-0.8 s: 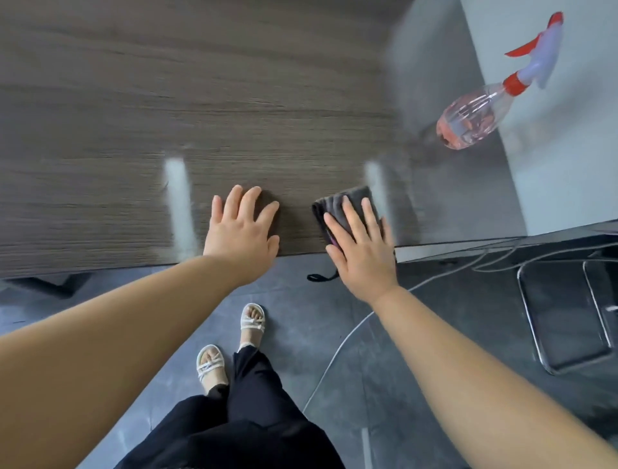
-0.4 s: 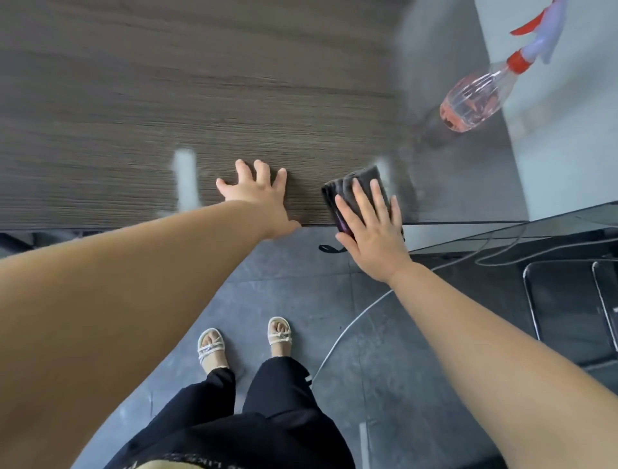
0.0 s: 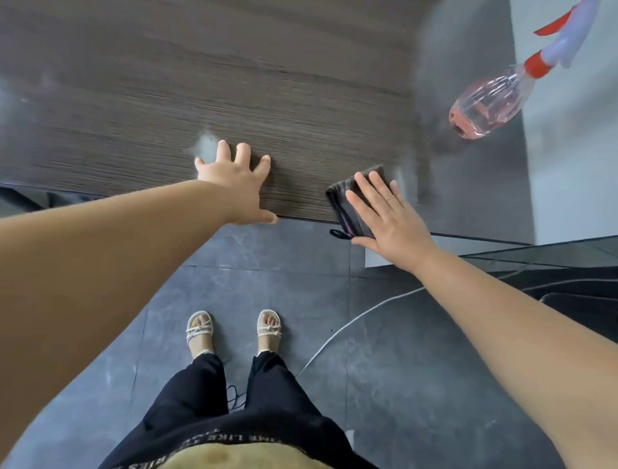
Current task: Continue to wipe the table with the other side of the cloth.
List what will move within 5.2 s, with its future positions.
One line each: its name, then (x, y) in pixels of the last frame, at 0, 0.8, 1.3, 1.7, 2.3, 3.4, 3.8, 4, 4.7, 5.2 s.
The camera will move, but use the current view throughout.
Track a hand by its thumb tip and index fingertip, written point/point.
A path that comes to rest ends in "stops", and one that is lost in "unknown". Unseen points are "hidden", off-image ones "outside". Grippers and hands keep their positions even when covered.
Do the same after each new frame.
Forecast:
dark gray cloth with pink trim: (359, 200) (370, 199) (313, 192) (164, 171) (67, 158) (41, 156) outside outside outside (14, 154)
left hand: (280, 215)/(267, 150) (255, 202)/(255, 149) (142, 177)/(124, 128) (94, 174)/(92, 132) outside outside outside outside outside outside
right hand: (354, 237)/(353, 186) (356, 229)/(359, 183) (307, 226)/(298, 177) (165, 213)/(139, 158) (59, 200)/(28, 135) (42, 201)/(19, 144) outside outside outside (34, 184)/outside

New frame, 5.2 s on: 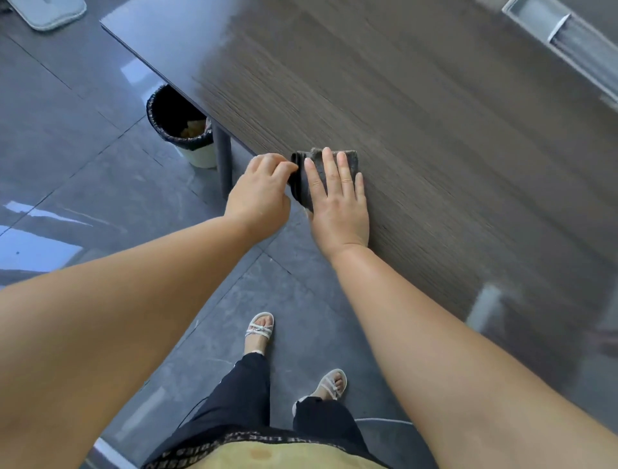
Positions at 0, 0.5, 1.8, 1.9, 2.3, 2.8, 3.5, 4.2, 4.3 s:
dark gray cloth with pink trim: (323, 178) (464, 296) outside outside outside outside outside outside outside
left hand: (278, 188)/(291, 159) (449, 323)/(439, 303) outside outside outside outside outside outside outside
right hand: (315, 201)/(312, 156) (447, 327)/(461, 284) outside outside outside outside outside outside outside

